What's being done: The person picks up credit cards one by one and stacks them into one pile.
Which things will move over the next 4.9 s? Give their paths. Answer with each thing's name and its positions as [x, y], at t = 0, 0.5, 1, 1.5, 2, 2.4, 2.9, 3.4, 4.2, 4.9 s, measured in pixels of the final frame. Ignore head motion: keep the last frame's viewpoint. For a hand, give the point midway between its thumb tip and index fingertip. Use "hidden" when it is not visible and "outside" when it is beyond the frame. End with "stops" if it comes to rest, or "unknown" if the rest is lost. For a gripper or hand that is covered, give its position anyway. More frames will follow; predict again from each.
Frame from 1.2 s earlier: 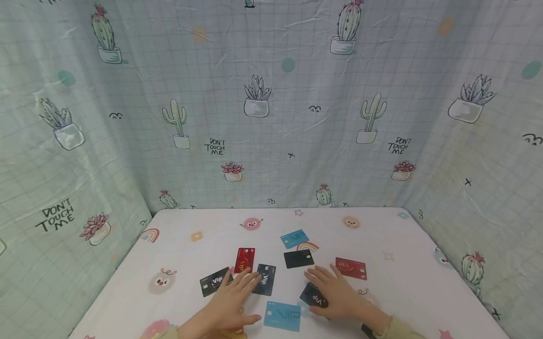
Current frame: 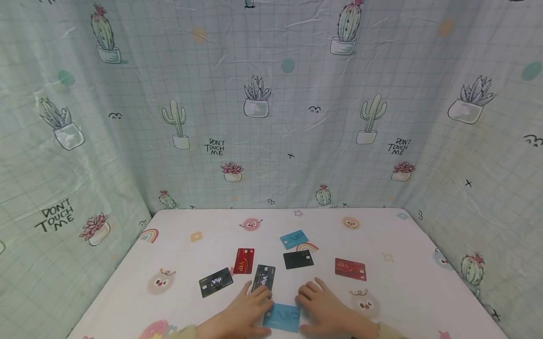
light blue VIP card: [282, 316] [282, 316] [282, 317] [282, 317] [282, 317] [282, 317] [283, 314] [285, 308] [288, 295] [293, 285]
left hand: [274, 320] [275, 318] [275, 318] [275, 318] [276, 318] [275, 317] [275, 314] [275, 309] [278, 298] [283, 287]
right hand: [294, 316] [291, 320] [288, 321] [288, 322] [288, 322] [289, 322] [288, 320] [287, 313] [293, 299] [299, 287]

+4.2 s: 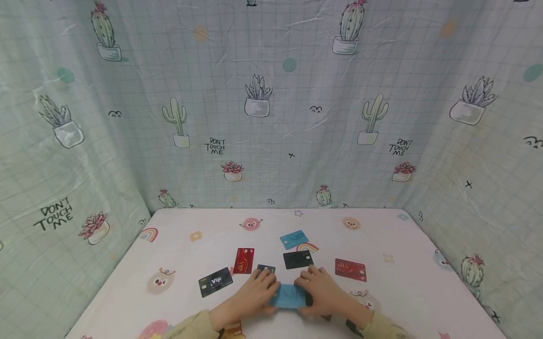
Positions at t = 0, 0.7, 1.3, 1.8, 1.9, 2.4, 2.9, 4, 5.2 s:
light blue VIP card: [288, 296] [293, 285] [293, 282] stops
left hand: [278, 298] [283, 287] [282, 284] stops
right hand: [293, 299] [299, 287] [298, 283] stops

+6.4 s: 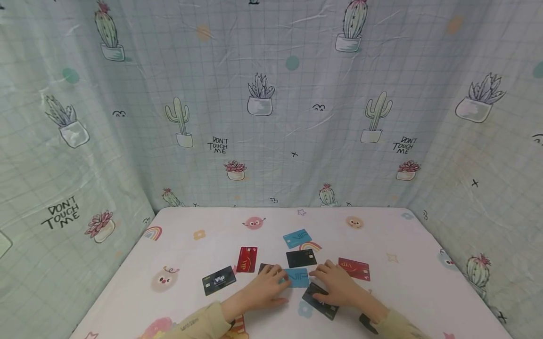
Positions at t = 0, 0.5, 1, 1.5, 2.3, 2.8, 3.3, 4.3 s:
left hand: [289, 294] [296, 297] [302, 302] [308, 300] [313, 296] stops
right hand: [309, 287] [313, 290] [318, 296] [321, 304] [324, 308] stops

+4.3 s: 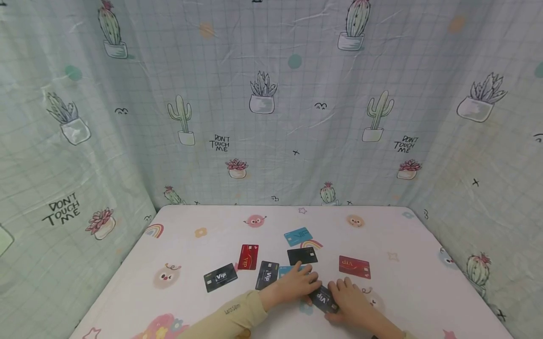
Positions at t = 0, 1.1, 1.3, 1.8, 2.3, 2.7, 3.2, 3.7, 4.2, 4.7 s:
black card with white VIP lettering: [323, 299] [323, 296] [322, 295] [318, 293] [314, 292] [310, 289] [307, 285] [302, 282] [299, 279] [297, 277]
left hand: [316, 296] [315, 294] [314, 293] [309, 294] [304, 293] [301, 291] [297, 287] [293, 285] [289, 281] [288, 280]
right hand: [326, 305] [325, 302] [324, 301] [323, 298] [320, 296] [316, 292] [312, 288] [309, 286] [305, 281] [303, 279]

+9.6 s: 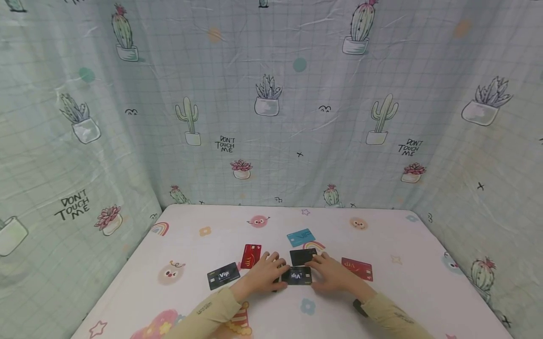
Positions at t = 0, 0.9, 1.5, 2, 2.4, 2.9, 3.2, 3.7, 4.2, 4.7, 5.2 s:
left hand: [287, 277] [288, 268] [290, 261] [292, 257] stops
right hand: [307, 277] [314, 270] [314, 262] [314, 259] [312, 259] [310, 259] [310, 259] stops

